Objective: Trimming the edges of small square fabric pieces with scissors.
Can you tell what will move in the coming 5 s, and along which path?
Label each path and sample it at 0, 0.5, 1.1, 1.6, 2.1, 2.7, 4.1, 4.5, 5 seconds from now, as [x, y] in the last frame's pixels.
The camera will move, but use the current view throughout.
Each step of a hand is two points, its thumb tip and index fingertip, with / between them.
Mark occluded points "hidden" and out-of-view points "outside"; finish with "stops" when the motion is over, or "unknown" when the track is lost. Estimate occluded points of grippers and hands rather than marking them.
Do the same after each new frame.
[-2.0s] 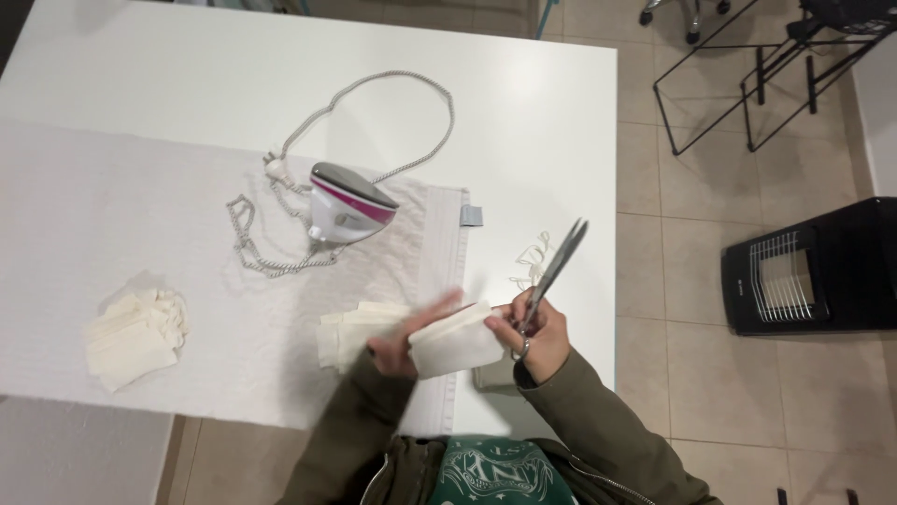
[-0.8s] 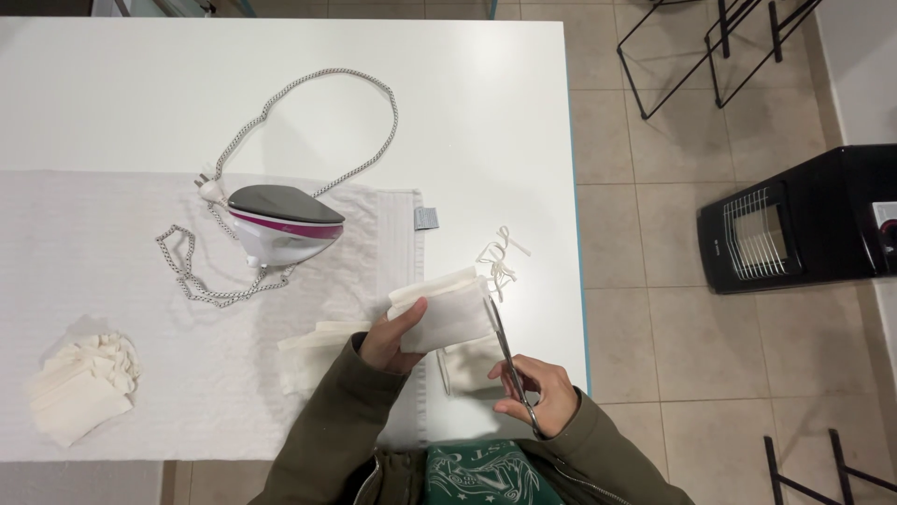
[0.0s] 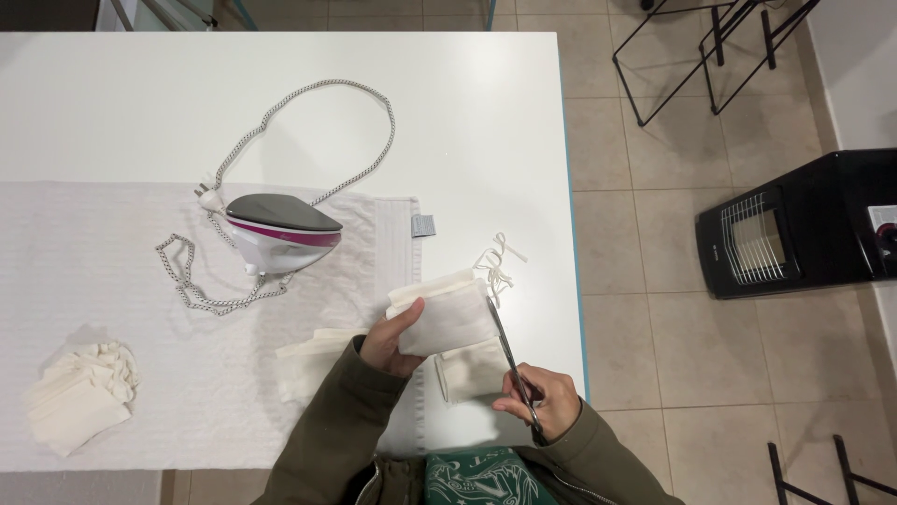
metal scissors: [513, 365] [513, 360] [515, 336] [539, 268] [448, 295] [557, 307] [505, 364] stops
cream fabric square: [443, 313] [455, 320] [469, 305] [472, 306] [463, 289] [443, 302] [427, 308] stops
left hand: [420, 302]/[446, 291] [429, 306]/[455, 296] [446, 290]/[463, 285] [448, 296]/[472, 289] [422, 300]/[456, 304] [430, 316]/[443, 293] [413, 318]/[432, 295] [412, 314]/[431, 289] [406, 308]/[429, 287]
right hand: [493, 406]/[511, 393] [492, 406]/[507, 390] [496, 369]/[510, 370] [498, 300]/[508, 284] [443, 324]/[450, 300] [500, 342]/[522, 331] [487, 412]/[496, 383] [488, 409]/[496, 383] [491, 409]/[504, 390]

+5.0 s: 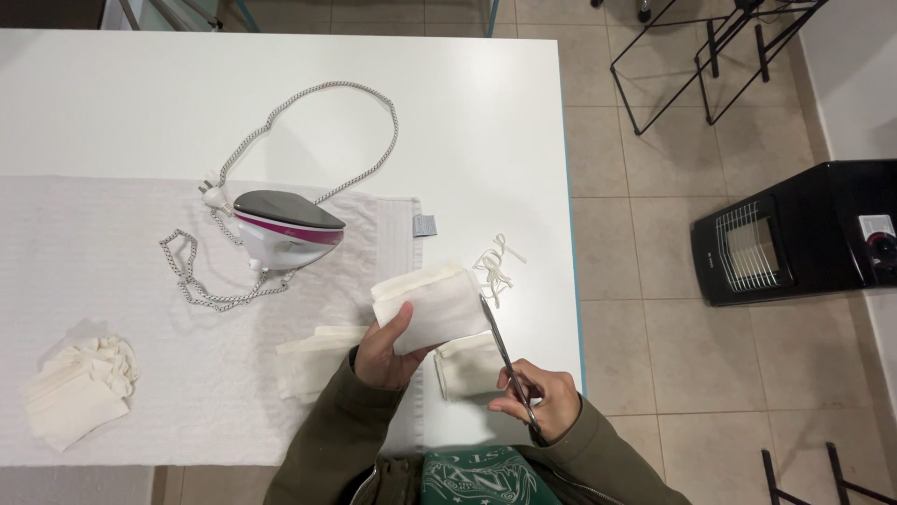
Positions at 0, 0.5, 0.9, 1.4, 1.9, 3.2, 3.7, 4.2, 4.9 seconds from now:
metal scissors: [509, 365] [507, 365] [505, 359] [505, 352] [521, 325] [385, 325] [477, 278] [481, 384] [471, 370]
cream fabric square: [430, 306] [444, 315] [453, 315] [464, 311] [456, 356] [419, 375] stops
cream fabric square: [315, 365] [315, 365] [315, 365] [315, 365] [315, 365] [285, 360] [338, 351] [357, 321] [371, 315]
left hand: [406, 306]/[430, 285] [419, 315]/[445, 298] [426, 320]/[449, 302] [439, 310]/[455, 294] [454, 359]/[458, 348] [350, 358]/[340, 338] [381, 361]/[401, 327] [368, 307]/[403, 295] [372, 306]/[401, 290]
right hand: [491, 407]/[504, 388] [490, 412]/[501, 392] [484, 398]/[498, 384] [483, 380]/[498, 381] [517, 341]/[512, 358] [361, 364]/[377, 339] [424, 323]/[449, 318] [467, 428]/[465, 402] [451, 417]/[465, 396]

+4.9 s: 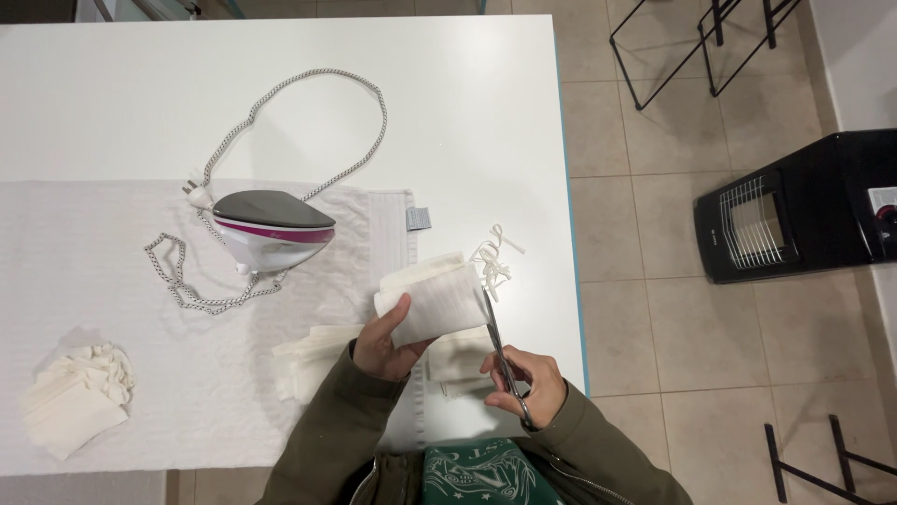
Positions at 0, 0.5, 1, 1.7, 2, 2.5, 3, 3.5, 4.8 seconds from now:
metal scissors: [502, 356] [501, 357] [502, 353] [503, 340] [519, 314] [518, 268] [501, 336] [507, 362] [506, 342]
cream fabric square: [432, 300] [433, 299] [437, 300] [449, 304] [446, 302] [466, 312] [434, 307] [433, 308] [446, 315]
left hand: [404, 295]/[430, 279] [405, 293]/[433, 278] [410, 292]/[441, 280] [425, 297]/[450, 284] [422, 296]/[446, 281] [428, 306]/[443, 287] [411, 294]/[440, 280] [407, 294]/[434, 284] [422, 303]/[447, 290]
right hand: [484, 402]/[496, 382] [483, 400]/[491, 380] [483, 389]/[497, 384] [480, 370]/[495, 365] [496, 344]/[500, 336] [493, 294]/[507, 281] [477, 379]/[489, 351] [495, 411]/[491, 373] [491, 390]/[497, 361]

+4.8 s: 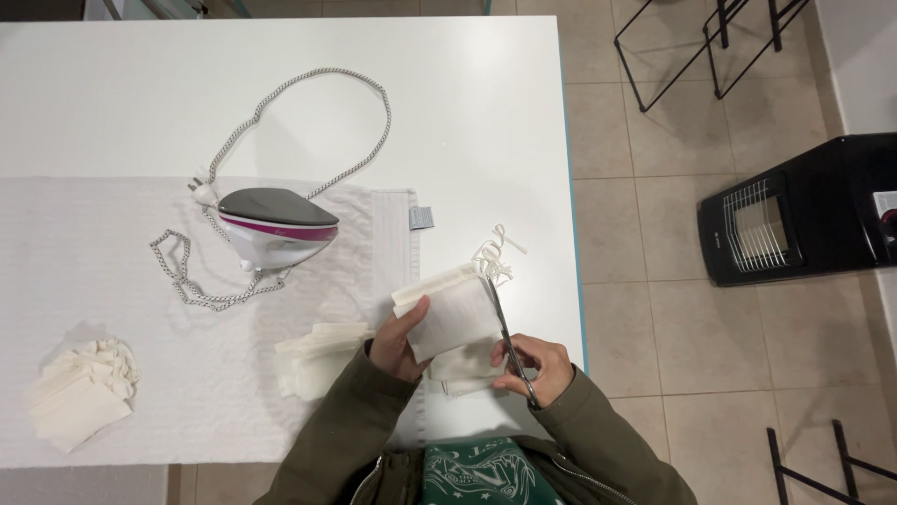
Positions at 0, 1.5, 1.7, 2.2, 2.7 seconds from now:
metal scissors: [507, 339] [514, 314] [512, 314] [489, 306] [467, 304]
cream fabric square: [447, 311] [468, 346] [464, 340] [464, 340] hidden
cream fabric square: [318, 361] [318, 361] [318, 361] [307, 340] [364, 380]
left hand: [424, 299]/[449, 286] [444, 337]/[456, 335] [379, 328]/[378, 315] [345, 343]/[342, 336] [405, 348]/[412, 320]
right hand: [492, 387]/[499, 358] [490, 343]/[507, 336] [494, 343]/[510, 334] [468, 334]/[480, 318] [437, 348]/[457, 332]

